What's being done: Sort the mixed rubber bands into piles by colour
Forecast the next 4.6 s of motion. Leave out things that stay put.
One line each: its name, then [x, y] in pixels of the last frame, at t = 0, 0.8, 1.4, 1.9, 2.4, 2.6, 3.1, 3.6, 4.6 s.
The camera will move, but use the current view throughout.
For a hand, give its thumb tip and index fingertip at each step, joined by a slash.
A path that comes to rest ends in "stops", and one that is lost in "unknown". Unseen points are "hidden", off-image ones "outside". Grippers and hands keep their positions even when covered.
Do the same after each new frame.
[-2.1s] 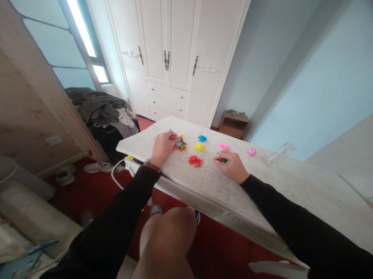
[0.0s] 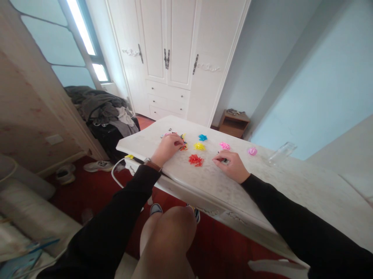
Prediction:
pale pink rubber band: hidden hidden hidden [211, 154] [201, 140] [201, 141] [212, 148] [231, 144] hidden
left hand: [182, 145]/[184, 147] [175, 137]/[178, 138] [188, 141]/[186, 141] [209, 153]/[208, 153] [200, 140]/[202, 141] [199, 141]/[201, 143] [207, 147]/[209, 149] [207, 143]/[208, 144] [200, 145]/[204, 147]
right hand: [215, 160]/[214, 164] [215, 160]/[213, 164] [214, 158]/[212, 161] [214, 156]/[212, 156] [217, 154]/[215, 154] [216, 155]/[214, 157] [215, 156]/[210, 152] [231, 146]/[229, 144] [222, 150]/[221, 150]

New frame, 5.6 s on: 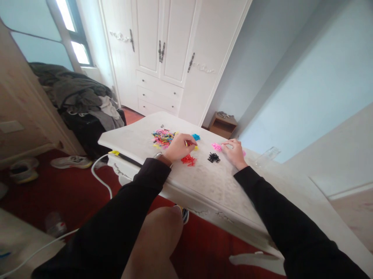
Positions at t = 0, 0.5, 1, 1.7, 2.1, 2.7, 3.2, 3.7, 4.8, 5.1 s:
yellow rubber band: [186, 143] [193, 148] hidden hidden hidden hidden hidden hidden hidden hidden
left hand: [192, 145]/[197, 148] [191, 146]/[195, 154] [193, 150]/[197, 154] [193, 153]/[198, 155] [188, 144]/[194, 144] [178, 147]/[179, 147] [175, 138]/[177, 139] [174, 134]/[176, 136] [171, 141]/[176, 139] [173, 139]/[176, 137]

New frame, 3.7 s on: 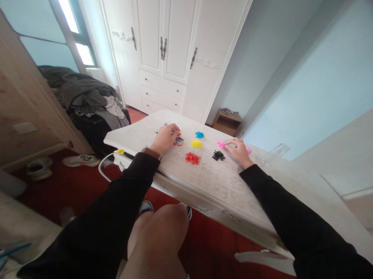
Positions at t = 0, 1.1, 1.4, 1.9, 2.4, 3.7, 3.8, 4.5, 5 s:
blue rubber band: hidden hidden hidden [190, 138] [194, 140] [197, 141] [196, 141] [214, 138] [211, 139]
left hand: [178, 132]/[180, 134] [175, 139]/[180, 137] [176, 137]/[180, 135] [185, 137]/[188, 140] [191, 141]/[192, 145] [192, 141]/[194, 144] [192, 141]/[194, 144] [185, 136]/[188, 140] [190, 138]/[190, 139]
right hand: [226, 146]/[224, 146] [225, 146]/[223, 147] [225, 146]/[223, 147] [217, 147]/[214, 147] [197, 153]/[193, 147] [199, 143]/[198, 145] [199, 142]/[198, 145] [215, 135]/[212, 140] [211, 139]/[211, 142]

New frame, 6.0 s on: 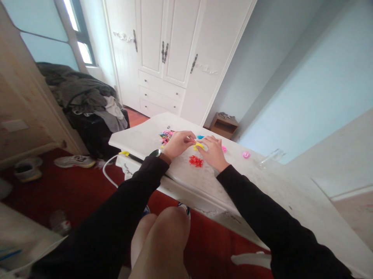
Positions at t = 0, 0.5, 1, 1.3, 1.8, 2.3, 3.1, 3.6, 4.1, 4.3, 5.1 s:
left hand: [194, 144]/[195, 142] [194, 144]/[193, 144] [193, 140]/[195, 142] [198, 143]/[195, 145] [194, 143]/[194, 146] [189, 141]/[191, 144] [193, 143]/[195, 139] [192, 147]/[196, 142] [194, 140]/[193, 140] [193, 139]/[193, 140] [185, 146]/[187, 144]
right hand: [197, 146]/[195, 144] [200, 144]/[199, 148] [201, 143]/[200, 147] [201, 142]/[200, 146] [201, 143]/[200, 147] [214, 137]/[211, 142] [204, 146]/[203, 147] [199, 146]/[197, 146] [203, 147]/[201, 148] [204, 148]/[202, 149] [200, 152]/[199, 153]

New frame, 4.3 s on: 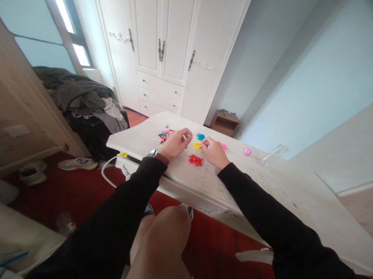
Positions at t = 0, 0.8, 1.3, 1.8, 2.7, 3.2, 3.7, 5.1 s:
left hand: [191, 138]/[192, 139] [184, 145]/[187, 143] [182, 143]/[184, 145] [180, 138]/[185, 137] [181, 145]/[187, 143] [180, 142]/[186, 140] [190, 143]/[191, 140] [194, 145]/[194, 147]
right hand: [203, 146]/[201, 147] [200, 151]/[198, 152] [199, 151]/[198, 153] [199, 151]/[197, 153] [199, 152]/[197, 154] [198, 152]/[196, 154] [200, 151]/[198, 152] [200, 147]/[200, 150]

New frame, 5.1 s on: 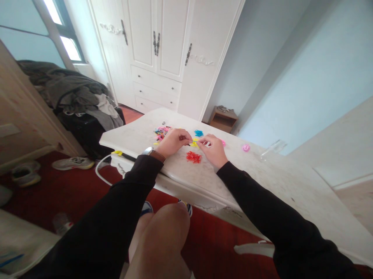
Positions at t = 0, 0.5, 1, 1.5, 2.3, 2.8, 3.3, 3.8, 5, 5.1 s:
left hand: [191, 142]/[192, 144] [190, 138]/[191, 141] [192, 138]/[193, 138] [192, 138]/[192, 140] [185, 135]/[187, 139] [191, 137]/[193, 135] [189, 138]/[192, 137] [190, 139]/[191, 138] [191, 142]/[193, 139] [192, 142]/[194, 140]
right hand: [198, 143]/[198, 146] [207, 135]/[207, 138] [202, 137]/[201, 140] [200, 139]/[199, 141] [216, 130]/[214, 133] [208, 134]/[207, 138] [213, 130]/[213, 133] [203, 129]/[205, 132] [202, 140]/[200, 143] [201, 140]/[200, 144]

